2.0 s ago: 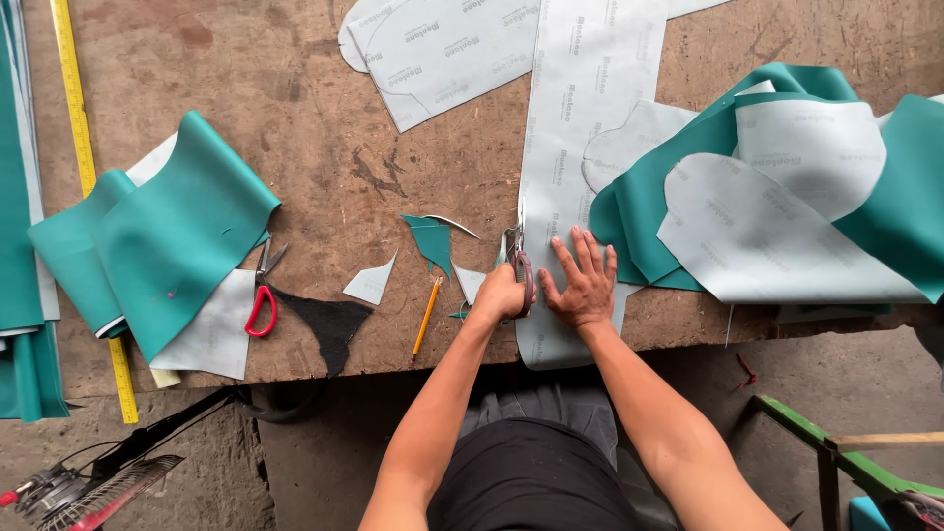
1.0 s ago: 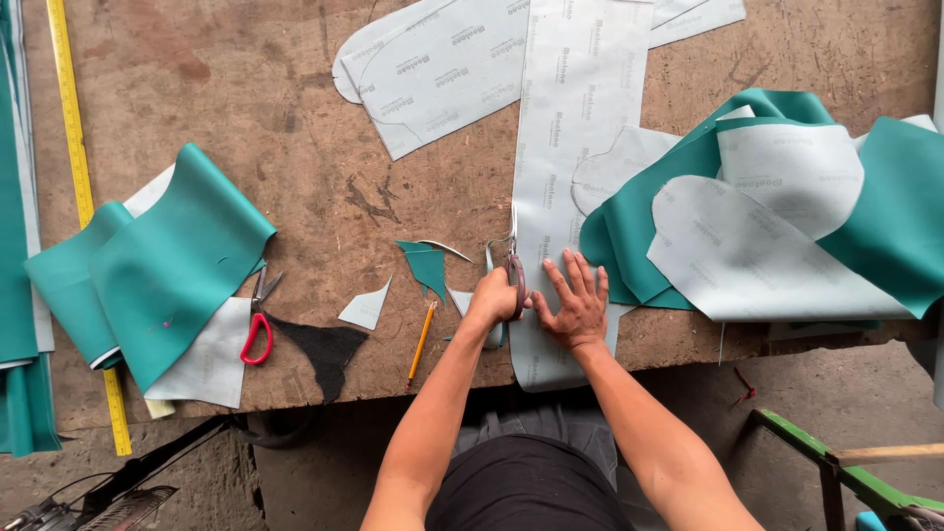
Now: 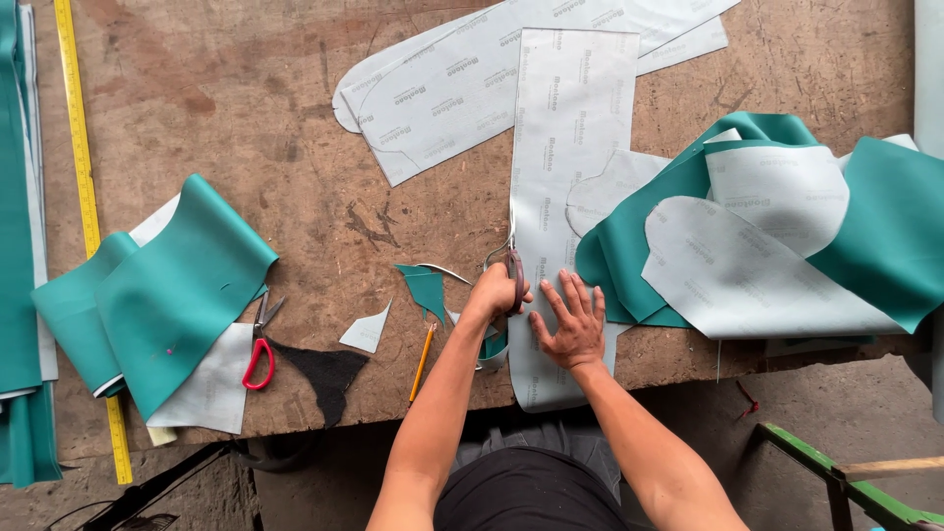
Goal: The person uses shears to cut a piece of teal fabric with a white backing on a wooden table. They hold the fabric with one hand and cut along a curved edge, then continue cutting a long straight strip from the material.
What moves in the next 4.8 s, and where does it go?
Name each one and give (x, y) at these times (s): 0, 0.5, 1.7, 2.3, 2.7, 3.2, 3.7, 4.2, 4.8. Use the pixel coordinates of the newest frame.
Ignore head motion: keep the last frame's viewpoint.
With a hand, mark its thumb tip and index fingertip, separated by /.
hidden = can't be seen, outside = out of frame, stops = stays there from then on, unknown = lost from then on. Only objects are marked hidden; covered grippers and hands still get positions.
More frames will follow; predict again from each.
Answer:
large dark-handled shears: (512, 263) (513, 251) (506, 249) (503, 290) (515, 258) (518, 251) (519, 255) (522, 244) (507, 213)
long white-backed teal fabric panel: (565, 211) (567, 211) (567, 207) (572, 201) (574, 194) (576, 190) (575, 188) (577, 182) (573, 217)
left hand: (531, 294)/(533, 301) (529, 283)/(533, 289) (531, 264)/(519, 271) (518, 314)/(500, 317) (530, 274)/(515, 284) (532, 269)/(521, 278) (529, 276)/(511, 281) (536, 265)/(520, 270) (530, 232)/(506, 227)
right hand: (533, 314)/(542, 282) (533, 314)/(542, 282) (536, 307)/(545, 277) (525, 213)/(528, 182) (524, 211)/(532, 179) (525, 212)/(534, 180) (526, 211)/(535, 178) (529, 206)/(538, 175) (575, 190)/(595, 191)

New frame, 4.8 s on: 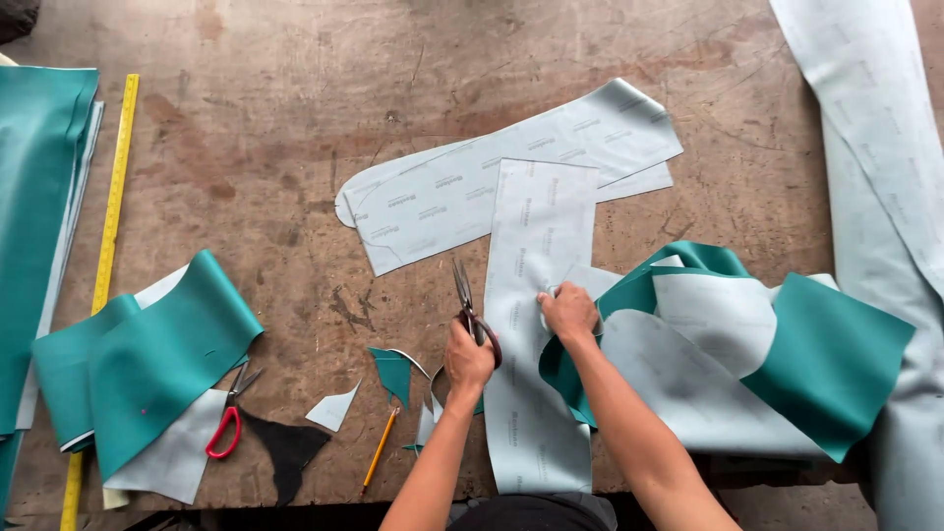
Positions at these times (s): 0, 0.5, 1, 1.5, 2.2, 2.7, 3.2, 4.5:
large dark-handled shears: (470, 314) (488, 291) (480, 303) (466, 309) (463, 323) (446, 309) (461, 359) (478, 434)
long white-backed teal fabric panel: (537, 317) (538, 316) (521, 324) (522, 323) (509, 348) (503, 360) (524, 400) (544, 405)
left hand: (489, 333)/(469, 326) (496, 318)/(481, 310) (508, 325)/(488, 313) (476, 330)/(459, 320) (496, 354)/(482, 325) (474, 343)/(462, 326) (487, 388)/(479, 365) (488, 480)/(470, 450)
right hand: (540, 294)/(558, 296) (530, 332)/(535, 306) (533, 325)/(568, 308) (526, 333)/(543, 322) (530, 298)/(531, 314) (517, 346)/(511, 335) (552, 338)/(538, 340) (564, 360)/(556, 351)

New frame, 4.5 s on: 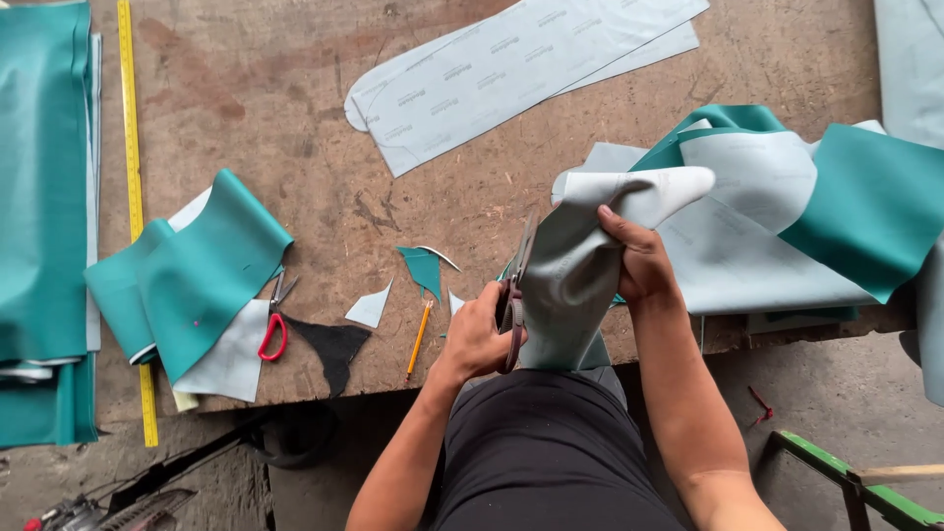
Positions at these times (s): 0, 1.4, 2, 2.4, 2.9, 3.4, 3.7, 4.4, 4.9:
large dark-handled shears: (515, 292) (502, 297) (489, 292) (481, 254) (449, 170) (483, 286) (488, 257) (479, 273) (507, 332)
long white-backed teal fabric panel: (578, 258) (562, 263) (561, 263) (556, 259) (659, 145) (657, 158) (652, 200) (639, 201) (647, 213)
left hand: (529, 330)/(508, 310) (508, 321)/(491, 308) (503, 320)/(487, 302) (512, 277)/(502, 260) (485, 181)/(477, 182) (508, 297)/(492, 298) (512, 272)/(493, 273) (516, 289)/(495, 277) (512, 363)/(494, 348)
right hand: (597, 208)/(587, 204) (572, 216)/(566, 219) (577, 215)/(568, 217) (582, 188)/(570, 194) (748, 130)/(745, 147) (548, 250)/(572, 216) (533, 297)/(552, 278) (518, 279)/(519, 273) (539, 281)/(535, 278)

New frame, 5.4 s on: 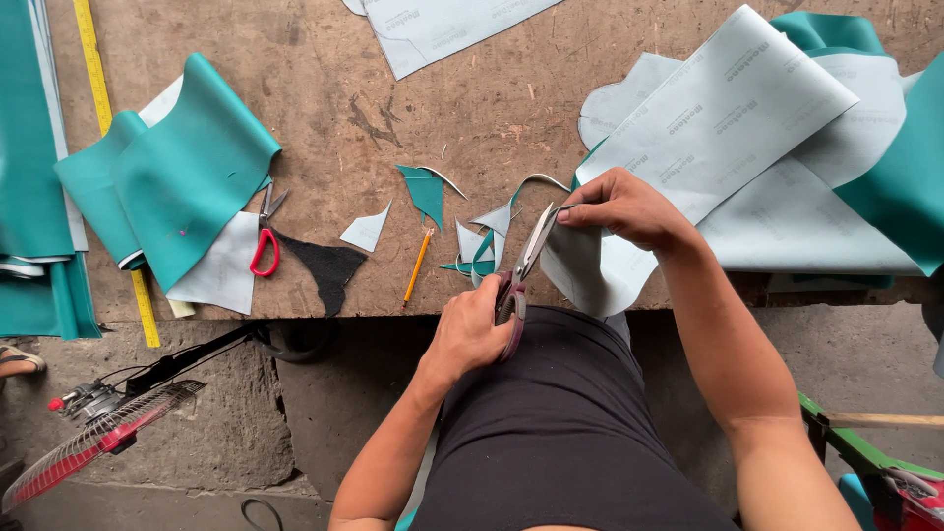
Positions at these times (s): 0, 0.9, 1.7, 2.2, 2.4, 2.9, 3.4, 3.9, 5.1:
left hand: (515, 317)/(501, 292) (515, 312)/(503, 291) (519, 327)/(510, 314) (514, 322)/(497, 308) (511, 321)/(494, 307) (506, 321)/(488, 309) (500, 329)/(504, 315) (506, 320)/(491, 306) (502, 328)/(481, 316)
right hand: (560, 222)/(557, 224) (563, 223)/(557, 228) (574, 228)/(574, 238) (565, 239)/(568, 246) (564, 241)/(567, 248) (569, 236)/(571, 244) (570, 236)/(571, 247) (567, 240)/(568, 248) (560, 256)/(566, 259)

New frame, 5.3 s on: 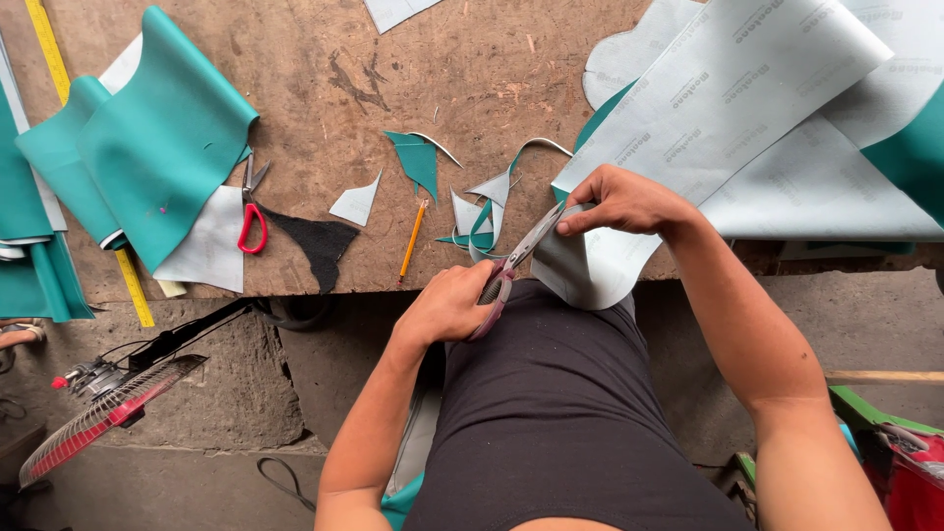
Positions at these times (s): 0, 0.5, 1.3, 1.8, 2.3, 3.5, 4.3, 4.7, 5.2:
large dark-handled shears: (509, 268) (505, 271) (503, 267) (503, 267) (510, 209) (473, 179) (456, 275) stops
long white-backed teal fabric panel: (701, 127) (699, 127) (701, 128) (700, 124) (690, 125) (608, 162) (587, 185) (579, 183) (565, 184)
left hand: (503, 304)/(483, 292) (496, 302)/(479, 292) (485, 302)/(480, 282) (480, 304)/(475, 286) (540, 247)/(524, 216) (509, 234)/(498, 188) (451, 321)/(455, 287) (442, 318)/(440, 291) (439, 313)/(436, 288)
right hand: (559, 233)/(569, 235) (559, 236)/(571, 237) (557, 242)/(563, 242) (561, 239)/(568, 238) (560, 199)/(566, 208) (547, 222)/(553, 243) (547, 276)/(548, 224) (524, 255)/(535, 202) (496, 255)/(516, 213)

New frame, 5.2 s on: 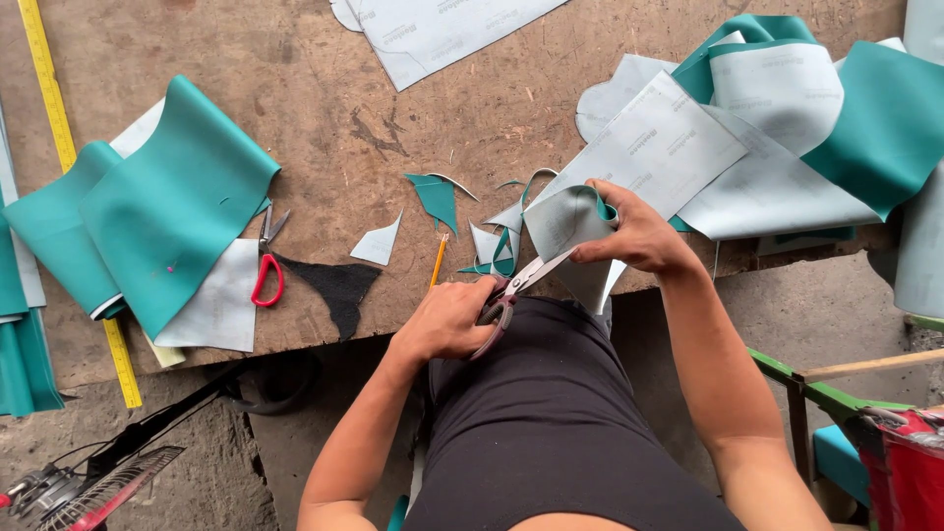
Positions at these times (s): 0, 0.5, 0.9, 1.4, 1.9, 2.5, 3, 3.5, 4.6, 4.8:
large dark-handled shears: (510, 291) (500, 290) (501, 289) (504, 287) (508, 285) (514, 274) stops
long white-backed teal fabric panel: (619, 180) (609, 180) (606, 180) stops
left hand: (500, 323)/(490, 302) (488, 321)/(479, 303) (491, 322)/(481, 304) (493, 317)/(485, 299) (499, 316)/(491, 297) (509, 310)/(497, 293) (519, 304)/(502, 292) stops
right hand: (562, 251)/(574, 214) (552, 253)/(569, 218) (554, 259)/(562, 217) (565, 254)/(562, 204) (561, 255)/(561, 203) (561, 237)/(567, 185) (559, 231)/(572, 184) (547, 220)/(562, 179) (552, 216)/(566, 180) (546, 227)/(558, 184)

